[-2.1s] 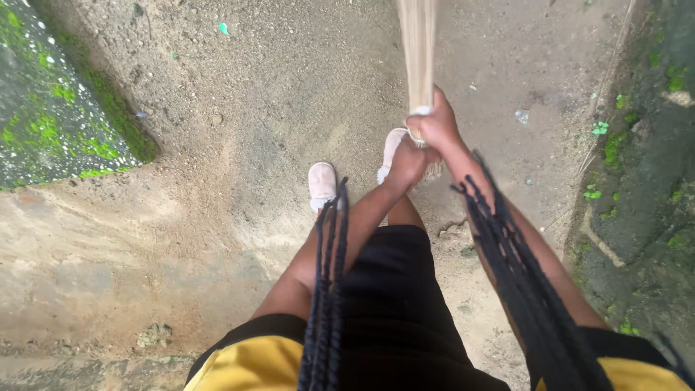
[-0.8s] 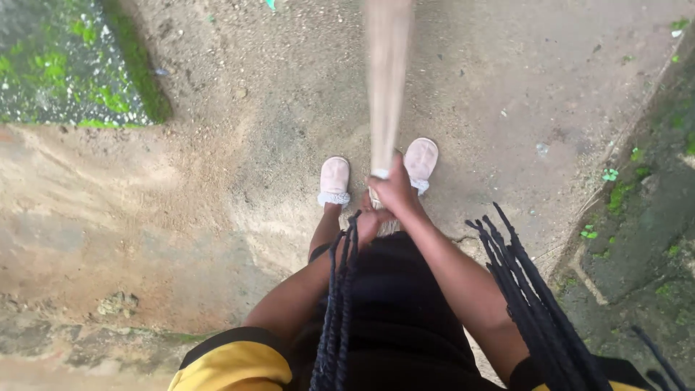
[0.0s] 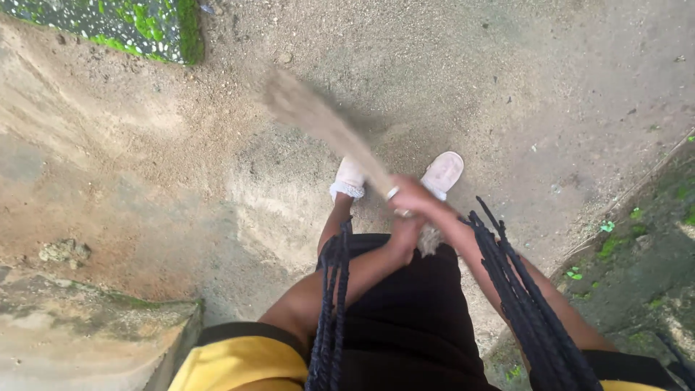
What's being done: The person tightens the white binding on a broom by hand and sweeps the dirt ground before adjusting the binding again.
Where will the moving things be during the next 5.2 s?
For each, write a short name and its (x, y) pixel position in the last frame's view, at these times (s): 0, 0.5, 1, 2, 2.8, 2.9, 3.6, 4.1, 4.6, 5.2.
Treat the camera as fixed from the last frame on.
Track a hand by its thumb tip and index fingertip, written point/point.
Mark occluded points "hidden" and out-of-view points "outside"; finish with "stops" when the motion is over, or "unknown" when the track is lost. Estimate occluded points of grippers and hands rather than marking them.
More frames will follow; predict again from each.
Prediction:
straw stick broom with white binding: (342, 139) (370, 94) (403, 51) (476, 127) (628, 238) outside hidden hidden hidden hidden
left hand: (427, 216)/(427, 209) (430, 199)/(418, 178) (420, 149)/(409, 132) (481, 239)/(463, 231) (450, 329)/(441, 311) (441, 360)/(437, 343) outside outside unknown
right hand: (390, 203)/(389, 180) (393, 173)/(400, 130) (391, 109)/(399, 73) (459, 201)/(468, 181) (471, 354)/(467, 332) outside/(457, 380) outside outside outside outside

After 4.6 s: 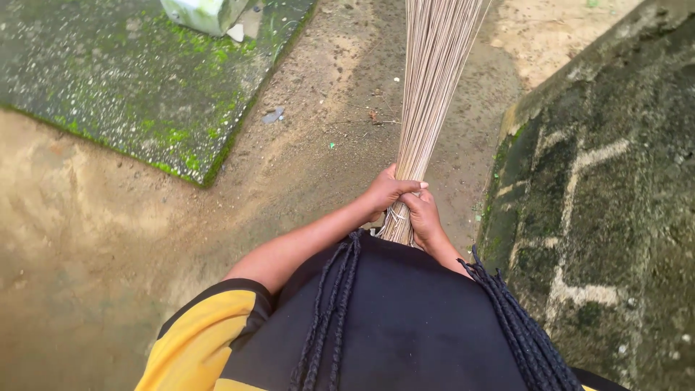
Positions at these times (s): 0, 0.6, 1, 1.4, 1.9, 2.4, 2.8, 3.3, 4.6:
straw stick broom with white binding: (426, 100) (400, 91) (358, 79) (299, 69) (280, 57) (289, 38) (299, 37) (325, 32) outside
left hand: (423, 185)/(418, 171) (405, 177)/(399, 165) (372, 163)/(368, 151) (328, 153)/(325, 142) (320, 135)/(316, 128) (330, 106)/(323, 102) (338, 94)/(328, 93) (354, 84)/(344, 81) (284, 8)/(289, 13)
right hand: (402, 195)/(396, 185) (386, 187)/(381, 182) (353, 174)/(348, 172) (313, 167)/(308, 162) (306, 149)/(300, 146) (319, 121)/(314, 120) (328, 110)/(321, 109) (341, 94)/(335, 97) (274, 22)/(274, 22)

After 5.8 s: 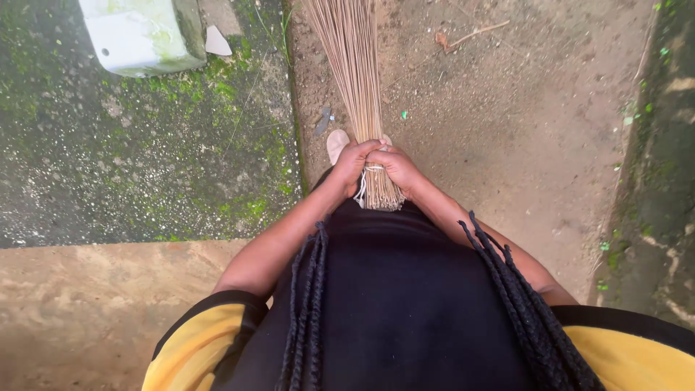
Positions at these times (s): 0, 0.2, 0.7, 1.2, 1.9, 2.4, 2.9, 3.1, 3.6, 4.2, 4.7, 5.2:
straw stick broom with white binding: (357, 78) (351, 91) (406, 119) (412, 131) (370, 138) (423, 140) (389, 89) (423, 144) (405, 93) (402, 81) (401, 105) (399, 121)
left hand: (380, 140)/(383, 142) (371, 144)/(373, 148) (408, 168)/(398, 165) (416, 185)/(412, 178) (358, 187)/(360, 194) (375, 190)/(377, 178) (377, 156)/(374, 132) (367, 191)/(373, 181) (381, 161)/(382, 141) (397, 147)/(390, 131) (373, 173)/(374, 164) (362, 185)/(364, 169)
right hand: (370, 155)/(361, 155) (362, 160)/(354, 161) (400, 162)/(394, 161) (410, 167)/(404, 168) (350, 169)/(351, 168) (379, 164)/(385, 162) (369, 132)/(380, 123) (372, 164)/(376, 164) (376, 136)/(384, 131) (389, 127)/(394, 121) (376, 143)/(384, 142) (357, 163)/(360, 159)

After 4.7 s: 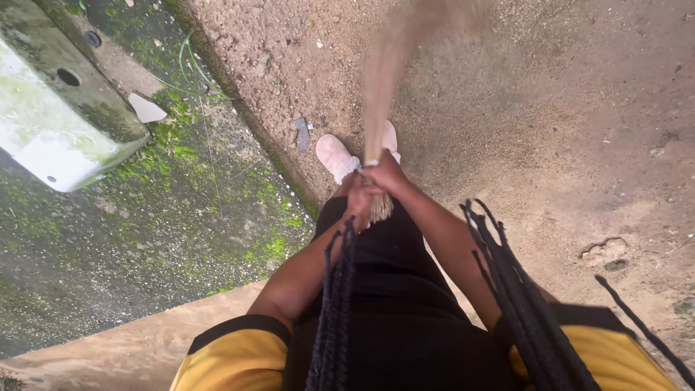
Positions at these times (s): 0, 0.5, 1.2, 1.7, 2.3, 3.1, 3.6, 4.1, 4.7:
straw stick broom with white binding: (378, 96) (382, 124) (329, 130) (392, 85) (381, 23) outside outside (437, 57) (535, 37)
left hand: (377, 190)/(375, 175) (363, 223)/(361, 197) (346, 218)/(343, 197) (347, 190)/(337, 152) (366, 123)/(377, 120) (413, 127)/(407, 92) (389, 80)/(395, 68) (360, 127)/(368, 114) (430, 91)/(437, 57)
right hand: (361, 167)/(373, 156) (348, 198)/(352, 188) (319, 198)/(325, 184) (340, 158)/(349, 150) (374, 114)/(383, 94) (419, 87)/(436, 73) (372, 61)/(381, 38) (369, 92)/(373, 93) (451, 54)/(467, 53)

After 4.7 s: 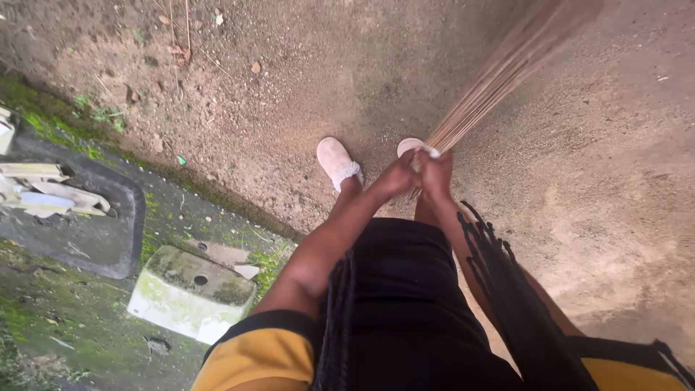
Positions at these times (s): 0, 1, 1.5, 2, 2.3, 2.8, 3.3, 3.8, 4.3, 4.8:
straw stick broom with white binding: (483, 96) (378, 79) (502, 56) (524, 48) (473, 9) (475, 46) (333, 77) (256, 120) (278, 169) (228, 168)
left hand: (419, 184)/(412, 148) (411, 179)/(392, 155) (465, 126)/(455, 101) (479, 131)/(471, 91) (470, 84)/(446, 61) (423, 145)/(411, 113) (384, 180)/(367, 156) (345, 190)/(332, 172) (339, 231)/(337, 220) (337, 252)/(310, 224)
right hand: (418, 152)/(433, 138) (385, 159)/(394, 130) (453, 100)/(466, 90) (469, 98)/(487, 87) (452, 61)/(463, 44) (418, 114)/(438, 93) (355, 158)/(362, 121) (316, 182)/(309, 151) (313, 223)/(304, 191) (292, 245)/(274, 205)

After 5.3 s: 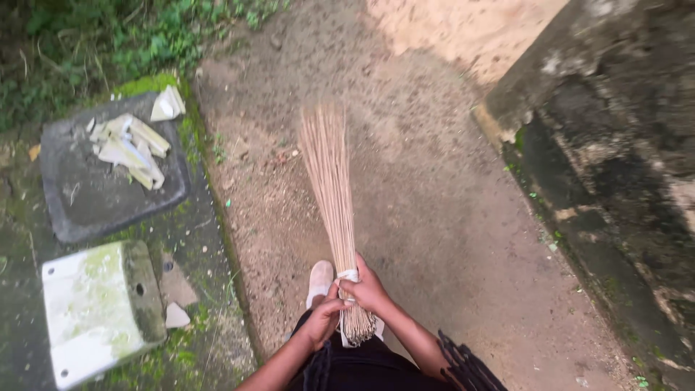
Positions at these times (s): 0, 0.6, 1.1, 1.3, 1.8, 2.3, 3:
straw stick broom with white binding: (336, 212) (356, 206) (349, 187) (356, 206) (353, 202) (367, 192) (371, 193)
left hand: (347, 304)/(349, 277) (376, 261)/(387, 264) (394, 267)/(395, 248) (405, 273)/(408, 251) (409, 254)/(394, 221) (421, 256)/(426, 220) (435, 276)/(433, 245)
right hand: (342, 282)/(349, 250) (368, 296)/(368, 263) (395, 328)/(408, 262) (406, 366)/(422, 289) (409, 362)/(429, 288) (415, 356)/(420, 302) (420, 344)/(420, 309)

